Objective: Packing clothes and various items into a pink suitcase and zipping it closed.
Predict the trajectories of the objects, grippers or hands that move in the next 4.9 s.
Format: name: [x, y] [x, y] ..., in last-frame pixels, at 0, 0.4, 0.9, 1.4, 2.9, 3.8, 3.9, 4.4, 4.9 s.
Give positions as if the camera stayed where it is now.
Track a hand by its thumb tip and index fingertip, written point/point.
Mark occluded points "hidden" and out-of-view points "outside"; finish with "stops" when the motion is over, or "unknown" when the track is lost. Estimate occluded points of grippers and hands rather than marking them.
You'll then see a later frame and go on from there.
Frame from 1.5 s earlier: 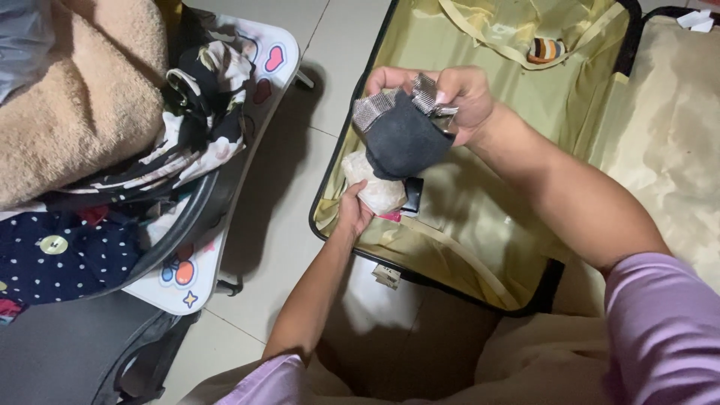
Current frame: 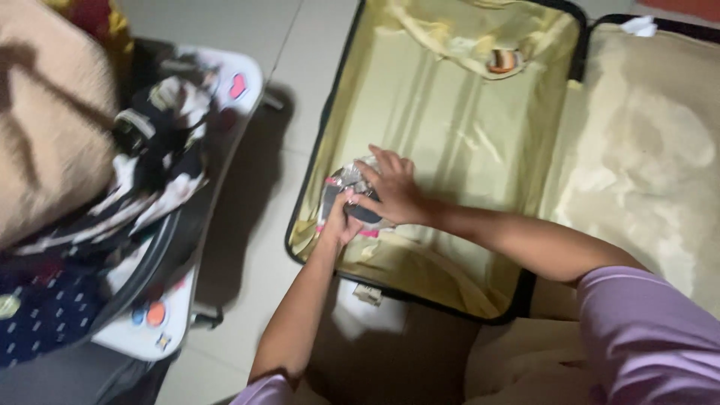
white plastic-wrapped bundle: [360, 197] [404, 202] [422, 169] hidden [332, 209] [275, 240] [263, 247] [253, 237] [295, 193]
black pouch with metal watch bands: [361, 207] [402, 202] [416, 178] hidden [326, 213] [267, 251] [254, 259] [244, 250] [280, 202]
clear pouch with pink trim: [335, 208] [335, 208] [335, 208] [335, 208] [335, 208] [316, 223] [311, 227] [310, 231] [405, 263]
black wallet: [376, 210] [376, 210] [376, 210] [376, 210] [376, 210] [360, 219] [357, 223] [361, 234] [445, 272]
small striped pouch: [504, 61] [504, 61] [504, 61] [510, 58] [423, 214] [435, 242] [436, 246] [444, 263] [444, 263]
left hand: [350, 189]/[363, 186] [389, 185]/[401, 186] [400, 174]/[417, 173] unknown
right hand: [354, 200]/[359, 162] [398, 190]/[401, 150] [473, 94]/[484, 74] [481, 82]/[489, 73] [425, 218]/[418, 205] [334, 212]/[337, 187] [333, 218]/[335, 192] [341, 229]/[332, 215] [424, 267]/[389, 222]

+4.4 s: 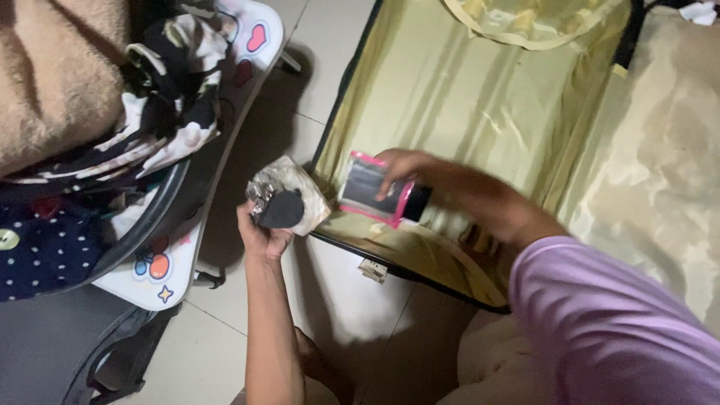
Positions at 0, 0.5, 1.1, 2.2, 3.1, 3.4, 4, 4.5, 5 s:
white plastic-wrapped bundle: [290, 196] [339, 154] [371, 170] [389, 179] [404, 187] [425, 187] [525, 140] [514, 148] [519, 147]
black pouch with metal watch bands: [280, 208] [322, 162] [359, 177] [377, 188] [390, 195] [412, 193] [516, 142] [499, 154] [527, 125]
clear pouch with pink trim: [375, 189] [456, 236] [466, 237] [502, 161] [503, 180] [500, 188] [501, 202] stops
black wallet: [414, 201] [495, 250] [507, 251] [510, 224] stops
left hand: [251, 201]/[275, 184] [296, 150]/[318, 143] [342, 157]/[357, 154] [367, 168]/[380, 168] [381, 174]/[393, 175] [406, 172]/[413, 169] [524, 117]/[510, 108] [504, 130]/[502, 121] [530, 103]/[523, 112]
right hand: [380, 198]/[369, 183] [460, 246]/[426, 197] [467, 241]/[465, 225] [493, 163]/[497, 161] [495, 182]/[529, 148] [493, 183]/[506, 187] [578, 175]/[591, 158] [551, 177]/[555, 165] [528, 134]/[548, 96]

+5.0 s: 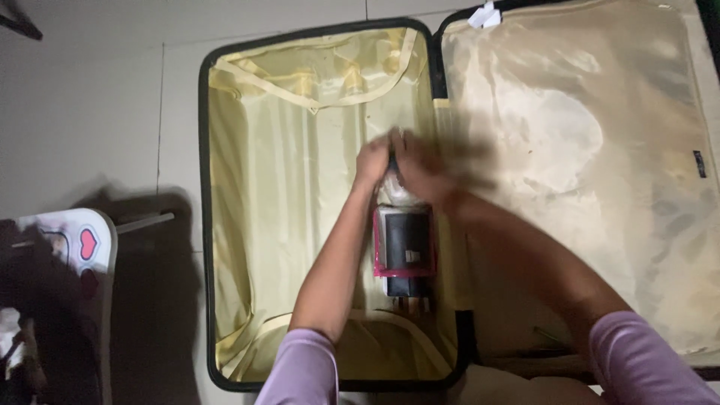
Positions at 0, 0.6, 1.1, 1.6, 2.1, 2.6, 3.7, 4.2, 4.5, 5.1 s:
pink hard-shell suitcase: [332, 200] [332, 200] [332, 200] [332, 200] [332, 200] [332, 200] [332, 200] [321, 214] [323, 213] [325, 230]
black pouch with metal watch bands: [394, 160] [392, 131] [399, 132] stops
left hand: [387, 138]/[391, 143] [373, 164]/[364, 150] [392, 251]/[371, 232] [365, 250]/[345, 225] [280, 267]/[258, 241] [240, 318]/[226, 287] [224, 322]/[215, 289] [229, 318]/[219, 281] [232, 329]/[226, 285] [227, 340]/[221, 294]
right hand: [396, 171]/[392, 132] [395, 134]/[401, 104] [381, 198]/[397, 158] [383, 234]/[398, 195] [355, 248]/[361, 205] [331, 264]/[335, 222] [320, 265]/[325, 225] [188, 243]/[223, 215] [211, 236]/[230, 209] [216, 244]/[229, 217]

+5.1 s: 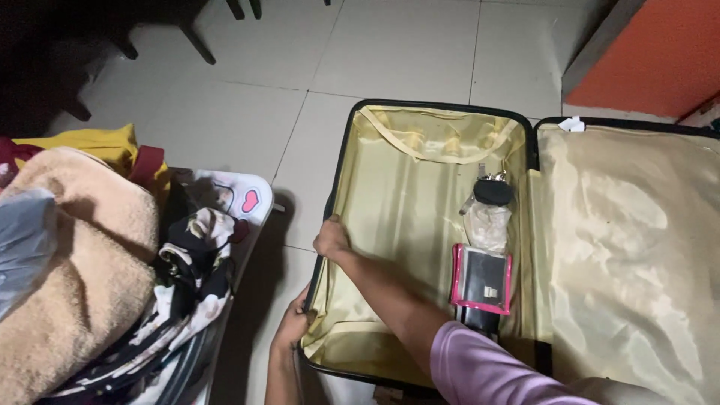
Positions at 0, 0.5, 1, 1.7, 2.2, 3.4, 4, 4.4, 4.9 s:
pink hard-shell suitcase: [428, 242] [423, 215] [467, 153] [597, 150] [698, 151] [646, 207] [647, 222] stops
left hand: [315, 318]/[319, 277] [316, 311]/[314, 272] [374, 328]/[370, 238] [659, 379]/[600, 251] outside/[714, 345] outside outside outside outside
right hand: [321, 237]/[335, 219] [315, 224]/[331, 215] [360, 188]/[388, 178] [549, 179]/[547, 172] outside outside outside outside outside

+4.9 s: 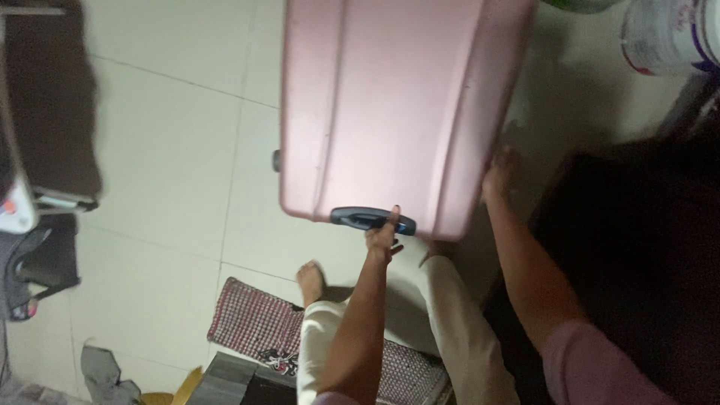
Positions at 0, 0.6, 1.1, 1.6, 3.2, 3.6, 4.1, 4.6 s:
pink hard-shell suitcase: [394, 84] [427, 79] [429, 135] [422, 150] [398, 143] [389, 148] stops
left hand: [396, 209]/[392, 221] [308, 185]/[313, 182] [314, 161]/[322, 147] [314, 161]/[321, 148] [306, 167]/[298, 148] [314, 157]/[317, 152] [304, 167]/[306, 162] [297, 160]/[302, 159]
right hand: [508, 150]/[498, 157] [478, 130]/[499, 110] [493, 132]/[522, 116] [526, 184]/[511, 173] unknown

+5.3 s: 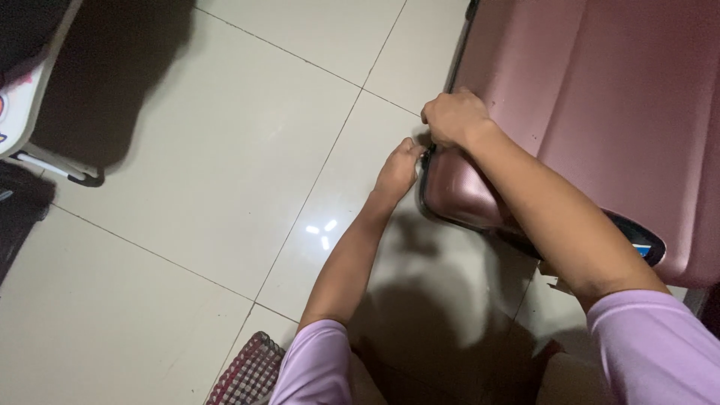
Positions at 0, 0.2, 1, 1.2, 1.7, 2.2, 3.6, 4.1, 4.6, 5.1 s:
pink hard-shell suitcase: [602, 101] [602, 101] [597, 99] [602, 100] [603, 94] [608, 99] [597, 111] [577, 111] [469, 73] [504, 22]
left hand: [408, 160]/[422, 150] [408, 162]/[421, 152] [434, 159]/[440, 146] [444, 161]/[452, 150] [453, 178]/[454, 167] [441, 182]/[448, 178] [423, 160]/[424, 172] [408, 142]/[422, 145] [356, 149]/[359, 149] [363, 110]/[355, 96]
right hand: [443, 135]/[433, 125] [443, 141]/[432, 130] [478, 104]/[476, 96] [477, 127]/[490, 94] [498, 136]/[496, 108] [495, 133]/[495, 106] outside outside/[702, 184] [605, 133]/[572, 137] [623, 112]/[578, 115]

